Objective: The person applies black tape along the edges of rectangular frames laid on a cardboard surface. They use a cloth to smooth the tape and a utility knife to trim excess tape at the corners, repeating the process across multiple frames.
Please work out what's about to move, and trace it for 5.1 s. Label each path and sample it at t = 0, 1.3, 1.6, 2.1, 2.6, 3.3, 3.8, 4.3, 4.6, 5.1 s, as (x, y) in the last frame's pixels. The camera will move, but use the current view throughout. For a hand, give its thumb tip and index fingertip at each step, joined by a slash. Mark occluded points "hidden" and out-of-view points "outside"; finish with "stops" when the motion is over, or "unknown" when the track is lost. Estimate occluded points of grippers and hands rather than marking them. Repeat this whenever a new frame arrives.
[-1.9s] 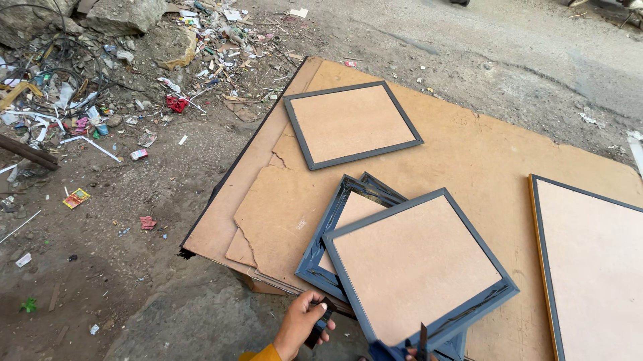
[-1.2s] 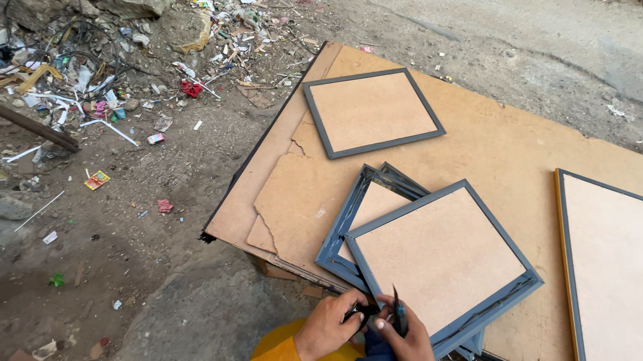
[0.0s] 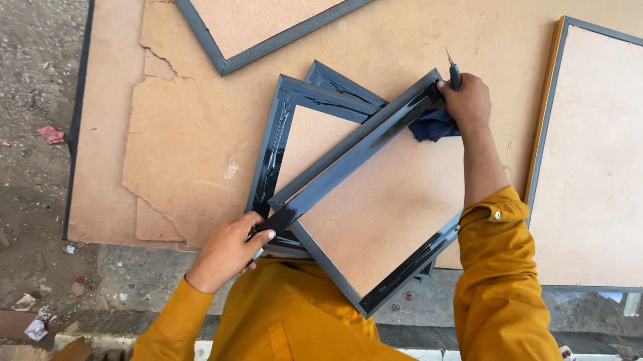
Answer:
black tape roll: (255, 244) (276, 213) (277, 211) (282, 212) (280, 210) (258, 242) (273, 229) (263, 237) (242, 238) (315, 282)
utility knife: (454, 73) (458, 69) (453, 116) (307, 203) (453, 75) (278, 220) (306, 226) (309, 237) (325, 227) (509, 142)
dark blue cloth: (434, 124) (437, 124) (431, 118) (322, 189) (438, 57) (277, 201) (296, 249) (294, 255) (308, 251) (482, 171)
left hand: (272, 233)/(263, 230) (283, 212)/(268, 223) (283, 208)/(268, 218) (288, 212)/(269, 218) (288, 210)/(269, 215) (270, 235)/(259, 195) (277, 222)/(269, 229) (273, 217)/(270, 232) (253, 211)/(255, 218) (313, 277)/(308, 267)
right hand: (441, 84)/(451, 89) (445, 81)/(459, 84) (440, 122)/(453, 111) (322, 209)/(323, 195) (447, 81)/(460, 81) (288, 219)/(293, 210) (309, 238)/(320, 234) (311, 250)/(322, 243) (313, 253)/(331, 234) (496, 166)/(495, 145)

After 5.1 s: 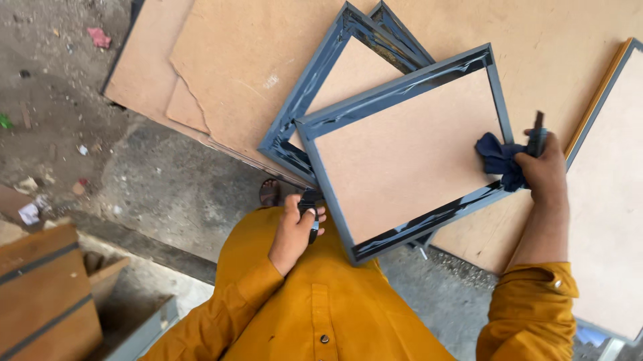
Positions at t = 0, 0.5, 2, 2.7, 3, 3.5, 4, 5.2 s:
black tape roll: (310, 214) (285, 150) (273, 174) (275, 173) (278, 170) (280, 171) (283, 177) (279, 159)
utility knife: (537, 137) (510, 182) outside outside outside (385, 68) (317, 48) (291, 156)
dark blue cloth: (500, 160) (470, 196) (368, 38) (376, 29) (378, 30) (366, 66) (315, 59) (291, 185)
grey-edged picture frame: (407, 155) (399, 140) (359, 107) stops
left hand: (310, 208)/(308, 198) (293, 155)/(282, 143) (279, 172)/(274, 162) (281, 167)/(278, 160) (284, 163)/(282, 156) (285, 163)/(284, 152) (286, 170)/(285, 158) (280, 156)/(276, 148)
right hand: (516, 158)/(522, 137) (486, 194)/(488, 188) outside outside outside (367, 79)/(370, 63) (327, 51)/(315, 32) (294, 168)/(306, 160)

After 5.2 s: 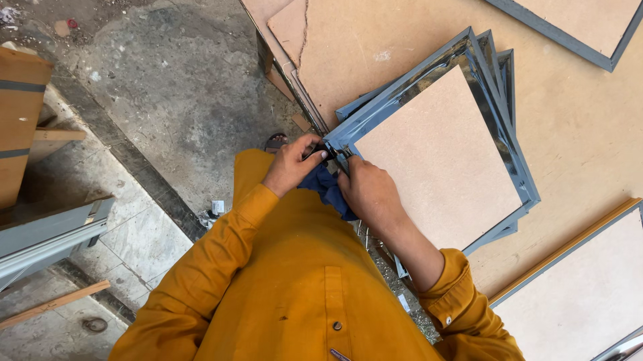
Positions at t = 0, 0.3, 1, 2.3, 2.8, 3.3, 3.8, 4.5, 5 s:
black tape roll: (320, 154) (313, 162) (330, 102) (362, 295) (360, 293) (360, 292) (347, 276) (356, 273) (355, 269)
utility knife: (344, 160) (360, 186) (478, 253) (501, 277) (497, 237) (503, 236) (505, 256) (407, 271) (440, 262)
dark blue cloth: (327, 187) (341, 210) (443, 231) (459, 291) (460, 262) (464, 259) (464, 264) (408, 257) (446, 248)
grey-edged picture frame: (430, 155) (430, 155) (444, 160) (405, 151) stops
left hand: (324, 153)/(322, 142) (322, 154)/(320, 148) (358, 108)/(362, 98) (378, 306)/(375, 276) (371, 295)/(365, 284) (369, 294)/(364, 280) (364, 274)/(358, 264) (368, 270)/(367, 260) (362, 268)/(365, 258)
right hand: (342, 173)/(354, 172) (356, 195)/(367, 192) (459, 246)/(462, 249) (479, 269)/(480, 269) (483, 238)/(486, 240) (483, 231)/(491, 234) (490, 248)/(496, 256) (418, 276)/(426, 265) (444, 268)/(453, 262)

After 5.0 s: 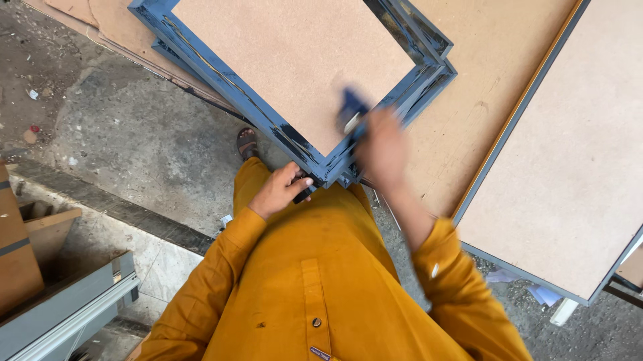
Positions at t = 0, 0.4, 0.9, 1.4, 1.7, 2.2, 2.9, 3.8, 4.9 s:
black tape roll: (301, 188) (302, 181) (304, 181) (298, 190) (281, 191) outside outside outside (216, 138)
utility knife: (357, 127) (336, 205) (330, 178) (346, 173) (330, 155) (436, 12) outside (390, 135) (385, 174)
dark blue cloth: (352, 108) (311, 215) (322, 208) (325, 195) (318, 184) (379, 45) outside (355, 165) (336, 187)
grey-edged picture frame: outside outside outside outside outside outside outside (292, 22) outside
left hand: (307, 183)/(308, 173) (306, 185)/(311, 167) (311, 181)/(308, 167) (308, 181)/(308, 171) (286, 171)/(285, 166) outside outside outside (225, 162)/(253, 107)
right hand: (371, 133)/(366, 118) (330, 211)/(341, 202) (324, 185)/(341, 192) (337, 179)/(352, 178) (321, 167)/(339, 155) (418, 21)/outside outside (371, 132)/(382, 140) (367, 161)/(371, 165)

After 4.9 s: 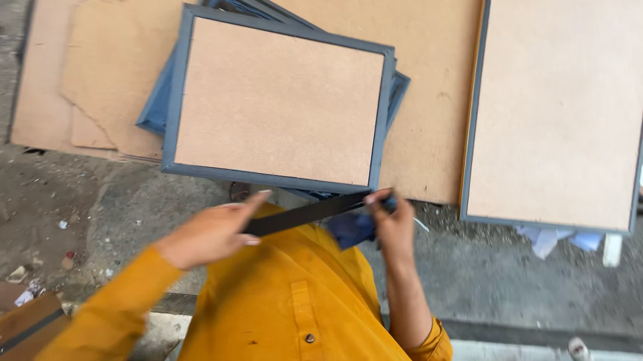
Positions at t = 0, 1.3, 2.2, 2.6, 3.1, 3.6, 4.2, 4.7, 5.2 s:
black tape roll: (241, 227) (186, 178) (194, 168) (197, 168) (193, 174) (193, 175) (198, 178) (211, 170) (214, 175)
utility knife: (389, 204) hidden (438, 218) (316, 288) (214, 179) (445, 198) (215, 180) (259, 214) (238, 200)
dark blue cloth: (352, 229) (399, 220) (401, 228) (304, 263) (225, 156) (436, 187) (245, 158) (231, 241) (209, 233)
left hand: (255, 243)/(262, 190) (197, 191)/(210, 163) (209, 168)/(199, 166) (209, 170)/(208, 171) (213, 169)/(219, 171) (219, 172)/(220, 175) (219, 167)/(234, 171) (216, 171)/(215, 170) (217, 167)/(213, 175)
right hand: (370, 198)/(374, 200) (424, 197)/(426, 200) (432, 204)/(431, 210) (308, 285)/(310, 272) (226, 184)/(216, 166) (432, 188)/(440, 191) (228, 185)/(227, 174) (242, 235)/(249, 232) (226, 220)/(227, 224)

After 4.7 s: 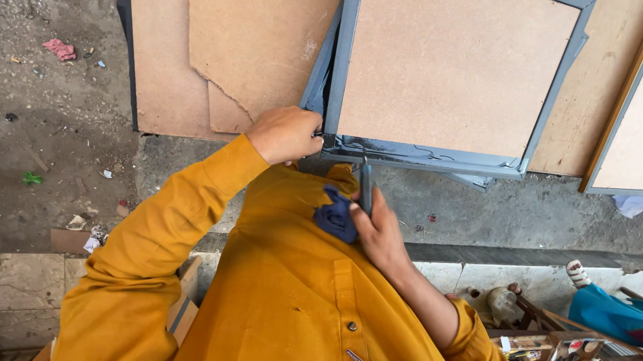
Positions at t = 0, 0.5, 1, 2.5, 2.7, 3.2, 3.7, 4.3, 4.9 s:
black tape roll: (309, 138) (314, 144) (307, 148) (271, 176) (269, 175) (270, 175) (273, 171) (282, 170) (285, 177)
utility knife: (366, 187) (338, 171) (356, 196) outside outside outside outside outside outside
dark blue cloth: (337, 216) (310, 208) (325, 238) outside outside outside outside outside outside
left hand: (319, 140)/(312, 137) (318, 136)/(310, 143) (321, 134)/(315, 141) (283, 175)/(267, 151) (280, 175)/(266, 151) (280, 171)/(268, 151) (282, 166)/(269, 152) (285, 158)/(285, 153) (290, 162)/(291, 158)
right hand: (351, 210)/(353, 204) (329, 194)/(326, 196) (343, 218)/(344, 218) outside outside outside outside outside outside

